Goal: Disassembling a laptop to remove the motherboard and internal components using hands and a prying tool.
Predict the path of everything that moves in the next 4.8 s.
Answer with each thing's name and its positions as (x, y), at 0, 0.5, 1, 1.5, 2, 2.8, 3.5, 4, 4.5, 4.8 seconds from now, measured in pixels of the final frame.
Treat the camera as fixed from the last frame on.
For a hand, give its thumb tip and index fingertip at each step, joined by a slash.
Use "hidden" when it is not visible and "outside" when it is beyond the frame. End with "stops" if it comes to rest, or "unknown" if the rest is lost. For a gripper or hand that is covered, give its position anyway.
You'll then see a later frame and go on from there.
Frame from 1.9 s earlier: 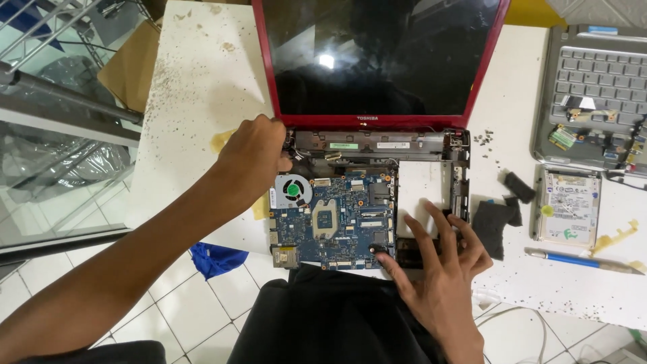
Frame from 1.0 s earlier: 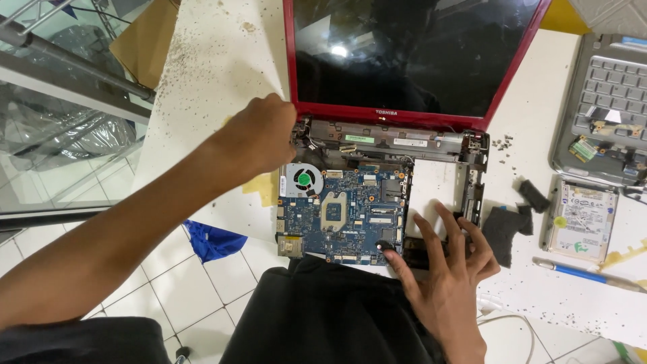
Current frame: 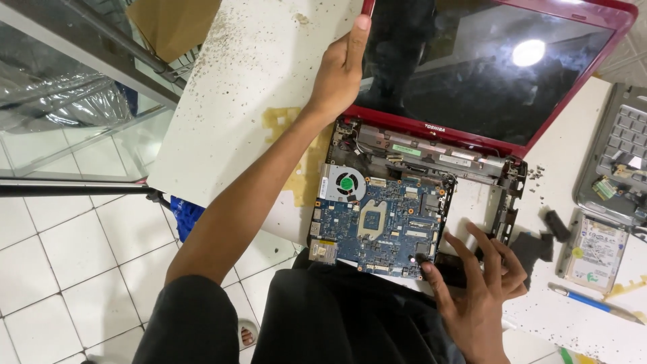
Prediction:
red Toshiba laptop: (433, 135) (435, 136) (438, 137) (438, 138) (435, 136) (437, 134) (448, 135) (451, 135) (452, 136) (444, 132)
blue-handled prying knife: (596, 304) (596, 304) (596, 304) (596, 304) (596, 304) (596, 304) (596, 304) (596, 304) (608, 308) outside
left hand: (366, 27)/(351, 64) (366, 37)/(362, 71) (357, 62)/(363, 79) (365, 57)/(357, 85) (370, 42)/(356, 79) (365, 53)/(357, 84) (366, 53)/(357, 83) (359, 51)/(350, 84) (358, 52)/(349, 84) (348, 50)/(346, 81)
right hand: (425, 266)/(446, 238) (425, 266)/(445, 238) (424, 266)/(444, 237) (425, 267)/(446, 238) (425, 267)/(445, 237) (442, 259)/(456, 239) (577, 294)/(598, 277) (582, 288)/(617, 264) (596, 307)/(606, 296) outside

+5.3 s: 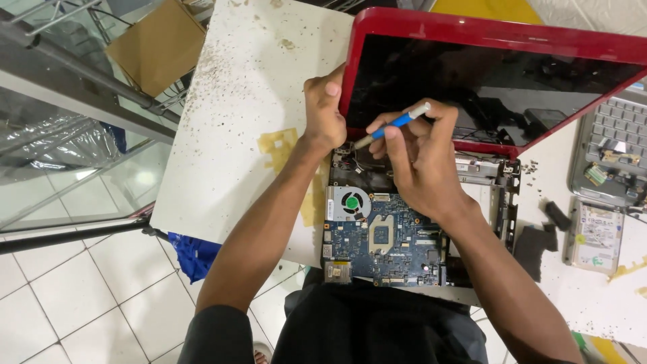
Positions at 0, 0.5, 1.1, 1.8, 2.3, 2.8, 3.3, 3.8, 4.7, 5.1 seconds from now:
red Toshiba laptop: (430, 146) (424, 146) (421, 148) (415, 150) (424, 149) stops
blue-handled prying knife: (390, 126) (376, 125) (368, 127) (356, 134) (343, 143) (345, 145) (348, 147) hidden hidden hidden
left hand: (332, 85)/(365, 88) (332, 84)/(370, 74) (328, 85)/(370, 74) (325, 83)/(354, 99) (331, 79)/(356, 99) (332, 77)/(348, 101) (327, 78)/(338, 102) (330, 78)/(352, 97) (346, 71)/(335, 95) (350, 64)/(339, 96)
right hand: (389, 134)/(408, 124) (373, 131)/(390, 119) (358, 135)/(382, 119) (343, 137)/(368, 137) (388, 145)/(376, 158) (378, 129)/(346, 119) (394, 131)/(390, 145) (331, 139)/(361, 130) (384, 127)/(364, 136) (380, 123)/(376, 137)

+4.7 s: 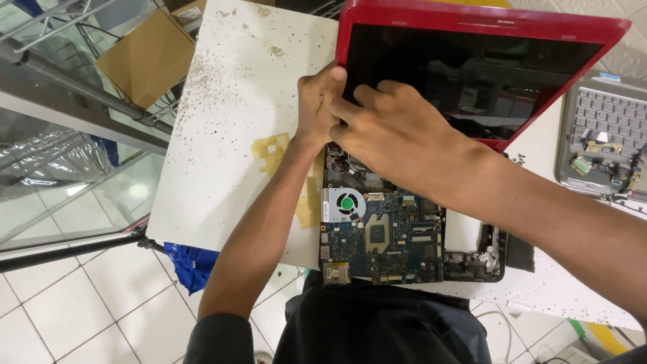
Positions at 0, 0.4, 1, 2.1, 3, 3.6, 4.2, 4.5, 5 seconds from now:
blue-handled prying knife: hidden hidden hidden (369, 159) (354, 166) (340, 163) (343, 163) (353, 177) (368, 186)
left hand: (339, 73)/(330, 97) (344, 66)/(334, 98) stops
right hand: (380, 126)/(361, 136) (376, 123)/(372, 136) (356, 145)/(370, 125) (348, 180)/(361, 162) (348, 176)/(346, 161) (342, 163)/(346, 158) (345, 162)/(346, 157) (351, 177)/(349, 161) (356, 198)/(352, 176)

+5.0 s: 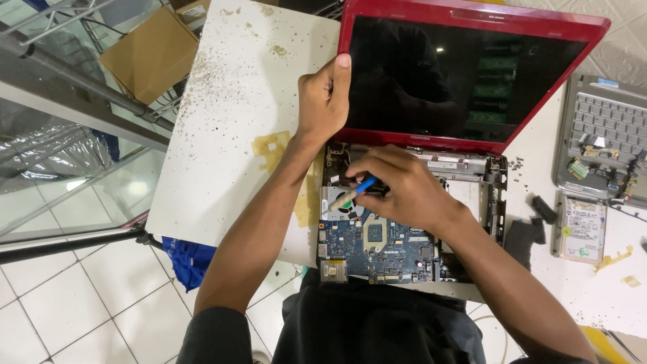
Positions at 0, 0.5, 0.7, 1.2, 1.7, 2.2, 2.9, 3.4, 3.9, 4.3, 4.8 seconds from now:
blue-handled prying knife: (364, 185) (376, 157) (401, 149) (419, 146) (396, 141) (382, 140) (380, 140) (358, 136) hidden hidden hidden
left hand: (346, 64)/(340, 95) (347, 68)/(344, 96) (347, 74)/(347, 96) (346, 83)/(346, 102) (345, 85)/(348, 98) (344, 83)/(345, 101) (344, 83)/(345, 102) (334, 82)/(339, 104) (333, 83)/(343, 105) (331, 92)/(345, 98) (315, 86)/(332, 107)
right hand: (352, 196)/(348, 174) (382, 162)/(369, 160) (404, 155)/(394, 144) (411, 155)/(418, 139) (389, 150)/(381, 139) (374, 152)/(366, 143) (374, 153)/(366, 143) (359, 147)/(358, 140) (377, 138)/(348, 125) (374, 142)/(326, 115) (365, 137)/(354, 134)

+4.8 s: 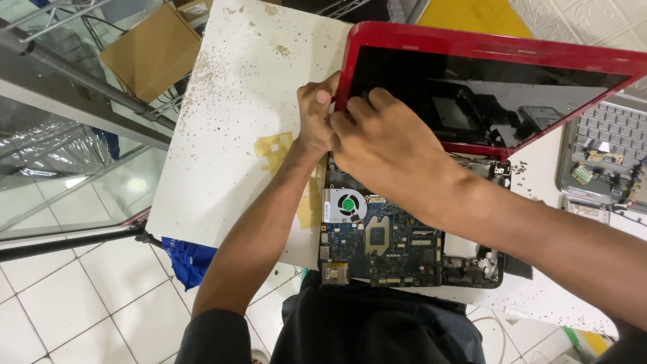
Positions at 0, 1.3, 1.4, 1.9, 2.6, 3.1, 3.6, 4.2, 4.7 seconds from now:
left hand: (326, 88)/(342, 108) (322, 80)/(337, 108) (323, 77)/(344, 105) (322, 77)/(332, 108) (325, 76)/(346, 92) (320, 75)/(326, 104) (319, 88)/(334, 109) (330, 88)/(345, 104) (323, 87)/(341, 104)
right hand: (375, 139)/(364, 136) (372, 142)/(363, 142) (372, 145)/(332, 117) (365, 143)/(310, 99) (363, 145)/(309, 90) (352, 146)/(316, 101) (362, 138)/(320, 114) (357, 141)/(346, 139) (361, 142)/(336, 127)

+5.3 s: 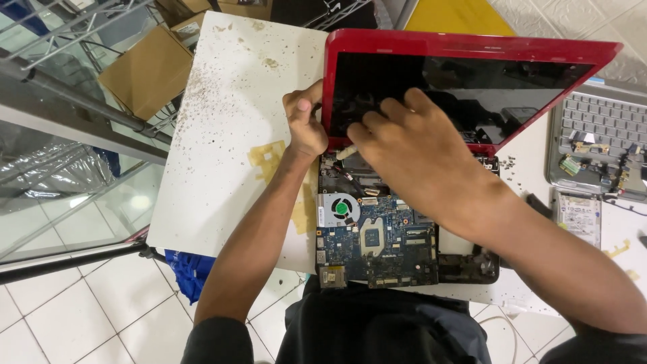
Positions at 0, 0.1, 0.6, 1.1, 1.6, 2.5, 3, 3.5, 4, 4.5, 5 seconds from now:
red Toshiba laptop: (412, 148) (416, 150) (421, 152) (425, 153) (430, 156) (433, 143) (416, 112) (414, 113) stops
blue motherboard with fan: (376, 239) (376, 239) (376, 239) (382, 241) (388, 260) (475, 296) (568, 305) (555, 300) (535, 288) (557, 285) (566, 272)
blue-handled prying knife: (350, 151) (370, 146) (367, 171) (394, 202) (429, 267) outside outside outside outside outside outside
left hand: (303, 95)/(347, 96) (321, 96)/(339, 82) (305, 88)/(359, 103) (312, 87)/(349, 113) (334, 87)/(354, 109) (347, 66)/(344, 88) (327, 27)/(322, 59) (316, 18)/(325, 51) (305, 32)/(309, 69) (325, 45)/(323, 47) (345, 59)/(324, 34)
right hand: (393, 142)/(372, 139) (389, 152)/(384, 149) (356, 183)/(358, 175) (391, 202)/(389, 191) (418, 233)/(431, 232) (578, 308)/(579, 326) outside outside outside outside outside

